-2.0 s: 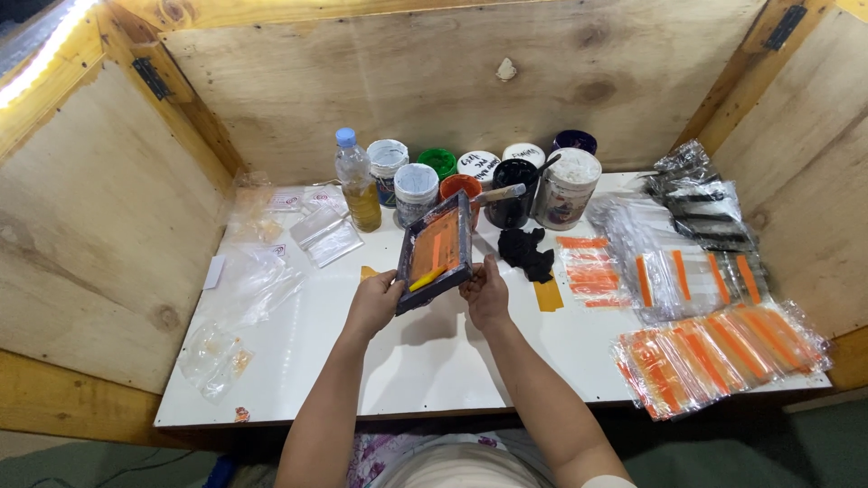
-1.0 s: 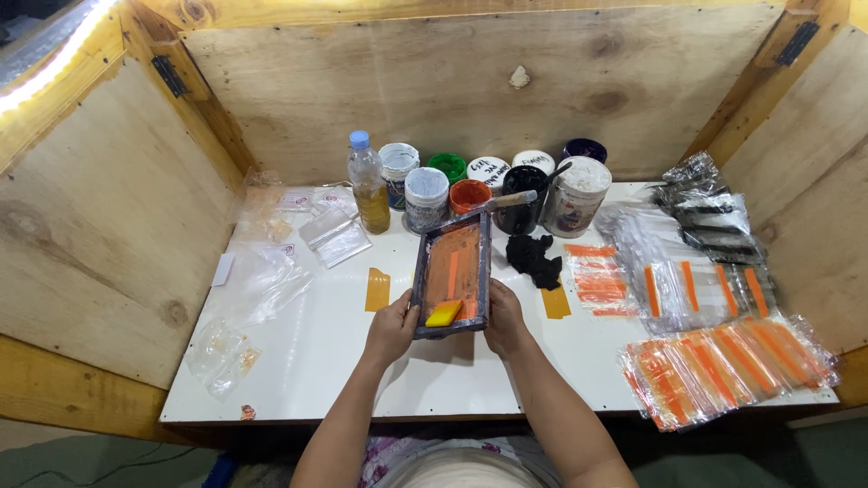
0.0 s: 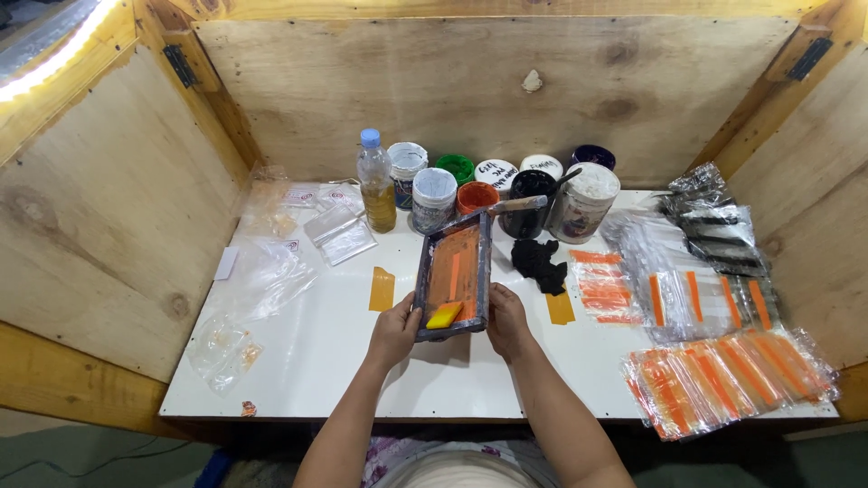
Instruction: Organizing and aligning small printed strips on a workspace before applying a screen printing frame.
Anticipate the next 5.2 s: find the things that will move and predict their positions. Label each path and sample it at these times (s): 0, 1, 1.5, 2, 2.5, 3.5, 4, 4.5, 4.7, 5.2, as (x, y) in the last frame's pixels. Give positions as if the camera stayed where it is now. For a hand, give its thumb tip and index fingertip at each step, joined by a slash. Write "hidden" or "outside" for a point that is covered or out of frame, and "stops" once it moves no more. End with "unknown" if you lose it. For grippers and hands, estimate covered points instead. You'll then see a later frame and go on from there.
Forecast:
black screen printing frame with orange ink and yellow squeegee: (453, 275) (355, 279) (335, 304) stops
black cloth rag: (538, 263) (538, 263) (538, 263) (538, 263) (536, 256) (533, 250) (533, 251) (532, 251) stops
left hand: (418, 308)/(417, 293) (322, 321)/(316, 308) (297, 340)/(290, 328) (292, 317)/(273, 318) (456, 321)/(455, 308) (452, 309)/(457, 301) (452, 310)/(457, 302) (453, 305)/(460, 296) (487, 291)/(486, 274) (511, 269)/(519, 278)
right hand: (480, 285)/(478, 291) (495, 294)/(494, 300) (491, 296)/(490, 301) (512, 288)/(517, 281) (552, 274)/(546, 267) (544, 270)/(540, 265) (543, 271)/(538, 266) (529, 267)/(529, 267) (531, 257)/(530, 256) (539, 281)/(531, 265)

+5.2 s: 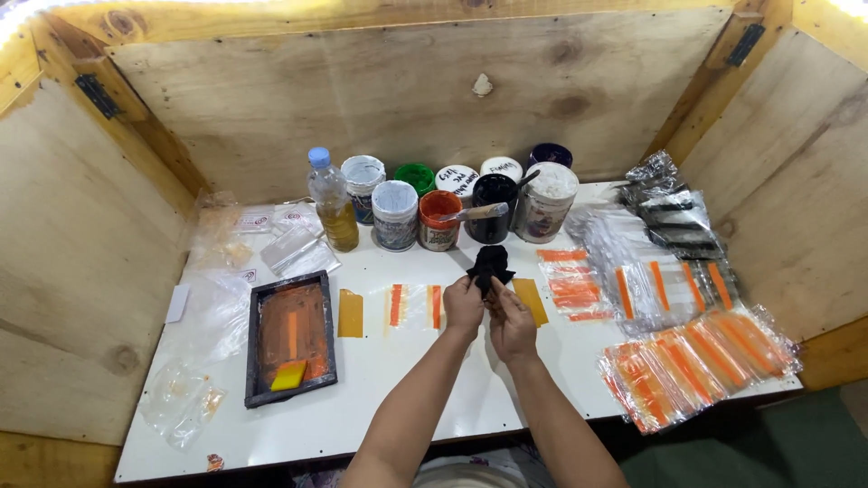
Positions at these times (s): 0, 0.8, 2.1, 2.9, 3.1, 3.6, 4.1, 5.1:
black cloth rag: (490, 267) (487, 268) (497, 281) (499, 282) (498, 282) (490, 289) (485, 272) (482, 278)
left hand: (476, 279)/(484, 287) (482, 290)/(489, 288) (507, 339)/(511, 336) (510, 336)/(512, 333) (506, 330)/(511, 325) (465, 327)/(464, 316) (434, 336)/(431, 329) (462, 357)/(451, 340)

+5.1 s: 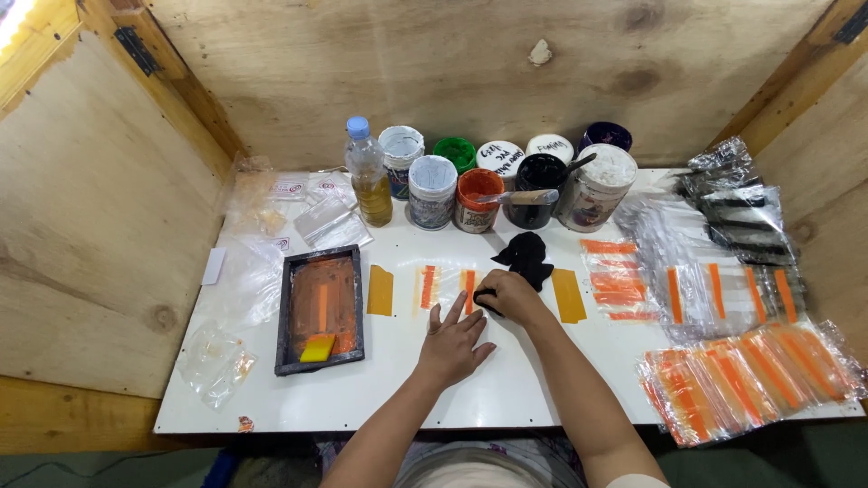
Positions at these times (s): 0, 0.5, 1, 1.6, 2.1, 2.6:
left hand: (494, 343)/(483, 323) (494, 344)/(484, 320) (496, 348)/(483, 325) (495, 345)/(483, 322) (491, 344)/(484, 326) (454, 344)/(454, 332)
right hand: (478, 298)/(475, 293) (498, 273)/(496, 267) (477, 292)/(475, 285) (479, 278)/(480, 274) (492, 249)/(494, 246) (546, 305)/(551, 303)

